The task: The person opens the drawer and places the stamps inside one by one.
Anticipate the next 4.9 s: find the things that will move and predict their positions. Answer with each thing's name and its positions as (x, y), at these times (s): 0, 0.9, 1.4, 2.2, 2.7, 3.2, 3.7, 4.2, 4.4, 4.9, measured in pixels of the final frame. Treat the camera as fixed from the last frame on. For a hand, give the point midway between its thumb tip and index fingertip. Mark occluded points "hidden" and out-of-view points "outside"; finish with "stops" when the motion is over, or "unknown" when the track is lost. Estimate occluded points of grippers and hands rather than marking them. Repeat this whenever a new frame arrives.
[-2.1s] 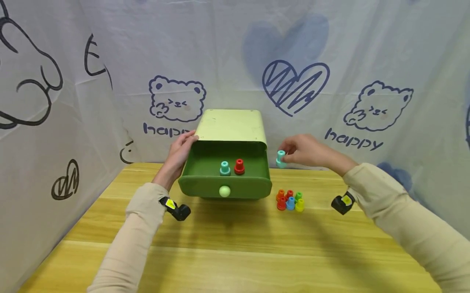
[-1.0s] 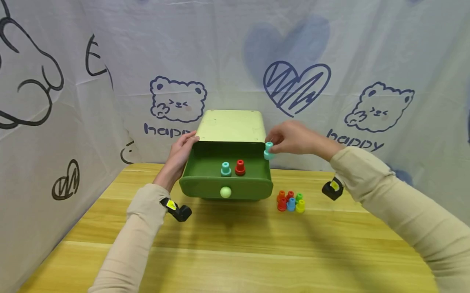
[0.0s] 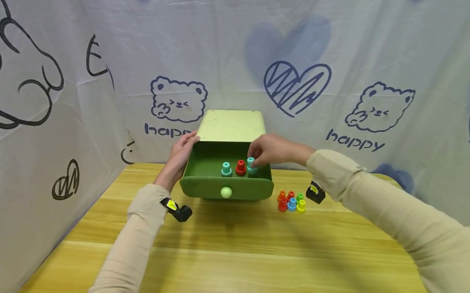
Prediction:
teal stamp: (251, 165) (248, 168) (248, 169) (248, 169) (249, 169) (249, 169) (249, 155) (248, 146) (248, 144) hidden
top green drawer: (227, 178) (227, 178) (227, 178) (227, 178) (227, 178) (227, 178) (229, 165) (230, 156) (230, 155) (231, 151)
right hand: (248, 163) (245, 166) (245, 165) (233, 174) (228, 195) (225, 194) (227, 179) (227, 167) (227, 165) (228, 159)

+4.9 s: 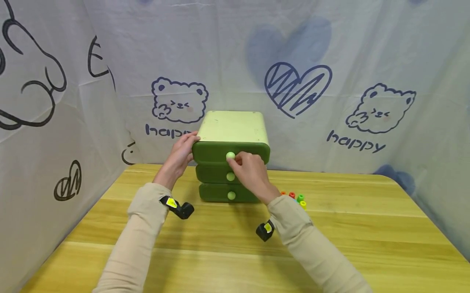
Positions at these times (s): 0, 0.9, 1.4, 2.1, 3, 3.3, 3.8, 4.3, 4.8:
middle green drawer: (222, 173) (222, 173) (226, 173) (227, 176) (229, 186) (230, 189) (230, 194) (230, 197) (230, 198)
right hand: (228, 160) (230, 166) (231, 180) (229, 186) (227, 200) (227, 205) (228, 210) (227, 216) (227, 222)

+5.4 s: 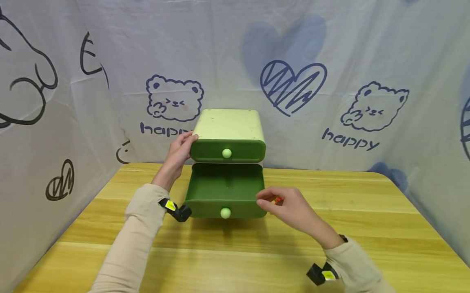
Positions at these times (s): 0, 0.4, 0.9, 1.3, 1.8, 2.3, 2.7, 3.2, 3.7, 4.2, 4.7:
yellow stamp: (297, 205) (297, 205) (297, 205) (298, 204) (298, 204) (298, 197) (293, 194) (285, 191) (277, 183) (267, 176) (255, 177)
right hand: (254, 198) (281, 190) (295, 195) (294, 200) (293, 201) (294, 194) (288, 189) (280, 187) (272, 181) (263, 174) (252, 174)

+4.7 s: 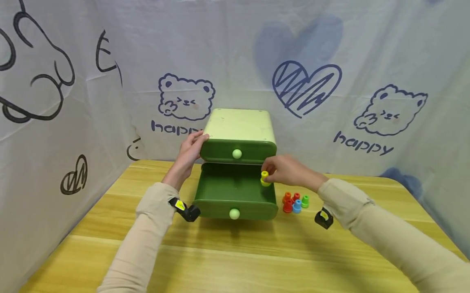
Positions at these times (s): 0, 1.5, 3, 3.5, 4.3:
yellow stamp: (265, 178) (247, 191) stops
right hand: (261, 176) (245, 186) (290, 184) (293, 195) (293, 203)

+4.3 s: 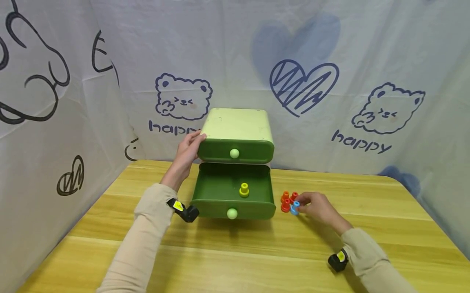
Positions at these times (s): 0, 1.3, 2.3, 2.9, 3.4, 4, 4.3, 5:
blue stamp: (295, 208) (294, 197) (287, 186) (278, 180) (267, 180) (257, 185) (256, 188) (252, 190)
right hand: (291, 202) (289, 192) (281, 182) (274, 177) (263, 176) (255, 182) (254, 184) (249, 185)

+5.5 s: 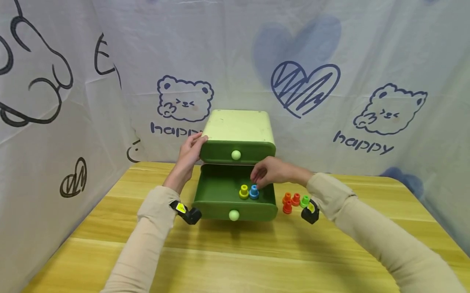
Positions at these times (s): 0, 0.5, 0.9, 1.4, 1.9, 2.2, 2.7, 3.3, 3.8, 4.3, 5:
red stamp: (287, 208) (287, 208) (287, 208) (287, 208) (287, 208) (287, 208) (287, 209) (288, 200) (291, 189) (287, 179) (271, 179)
right hand: (252, 183) (266, 180) (279, 185) (286, 190) (285, 199) (284, 203) (284, 203) (284, 195) (285, 185) (281, 176) (266, 176)

